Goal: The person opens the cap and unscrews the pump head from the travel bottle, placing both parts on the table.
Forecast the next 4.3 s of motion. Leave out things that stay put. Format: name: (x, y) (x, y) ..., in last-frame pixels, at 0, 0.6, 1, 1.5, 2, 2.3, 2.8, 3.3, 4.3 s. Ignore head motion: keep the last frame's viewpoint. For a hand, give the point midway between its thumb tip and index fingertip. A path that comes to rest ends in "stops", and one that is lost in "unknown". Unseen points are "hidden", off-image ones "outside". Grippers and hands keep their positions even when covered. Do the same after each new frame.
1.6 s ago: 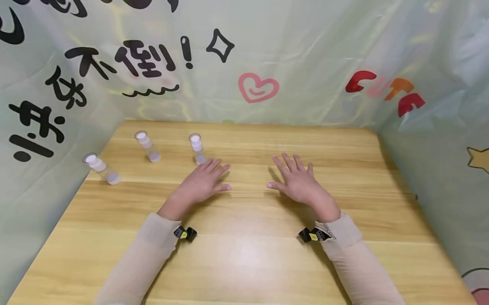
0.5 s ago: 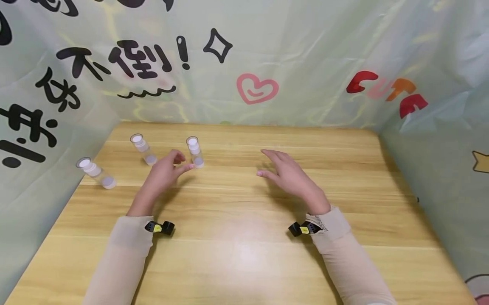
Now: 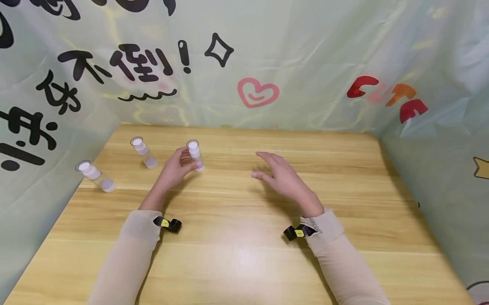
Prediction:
clear travel bottle: (198, 161) (200, 164) (208, 170) (219, 176) (227, 181) (229, 183) (232, 187) (236, 190) (243, 178)
clear plastic cap: (193, 146) (197, 149) (205, 155) (217, 161) (225, 168) (228, 170) (231, 173) (237, 175) (244, 161)
white pump head: (194, 149) (197, 153) (206, 157) (217, 164) (225, 169) (228, 171) (231, 173) (237, 175) (244, 162)
left hand: (198, 155) (207, 163) (215, 168) (226, 175) (234, 180) (238, 181) (240, 186) (245, 188) (251, 173)
right hand: (259, 163) (254, 167) (251, 169) (245, 170) (237, 168) (233, 168) (229, 174) (235, 177) (242, 160)

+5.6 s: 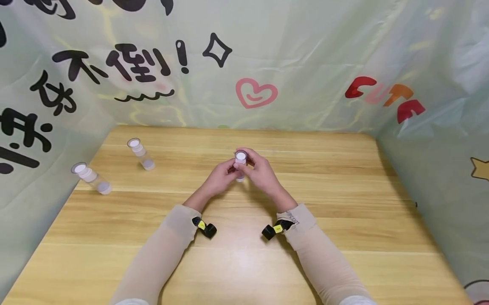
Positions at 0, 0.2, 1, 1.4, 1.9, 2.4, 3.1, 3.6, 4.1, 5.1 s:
clear plastic cap: (241, 158) (241, 158) (242, 157) (240, 157) (240, 157) (240, 156) (245, 147) (253, 132) (258, 142) (269, 153)
right hand: (239, 157) (239, 159) (240, 158) (239, 159) (239, 159) (240, 159) (242, 147) (249, 134) (257, 144) (268, 152)

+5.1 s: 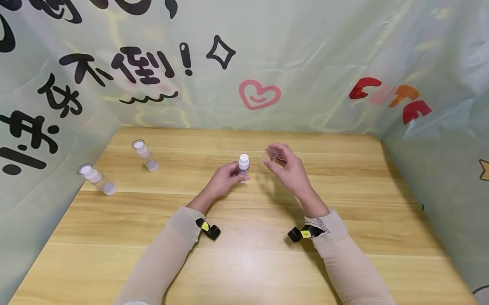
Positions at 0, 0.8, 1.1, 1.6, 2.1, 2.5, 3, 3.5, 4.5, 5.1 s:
clear plastic cap: (272, 154) (271, 160) (269, 162) (269, 166) (267, 168) (265, 170) (265, 171) (265, 171) hidden hidden
right hand: (271, 154) (271, 161) (269, 164) (269, 167) (267, 169) (266, 171) (265, 165) (257, 161) (243, 161) (244, 163)

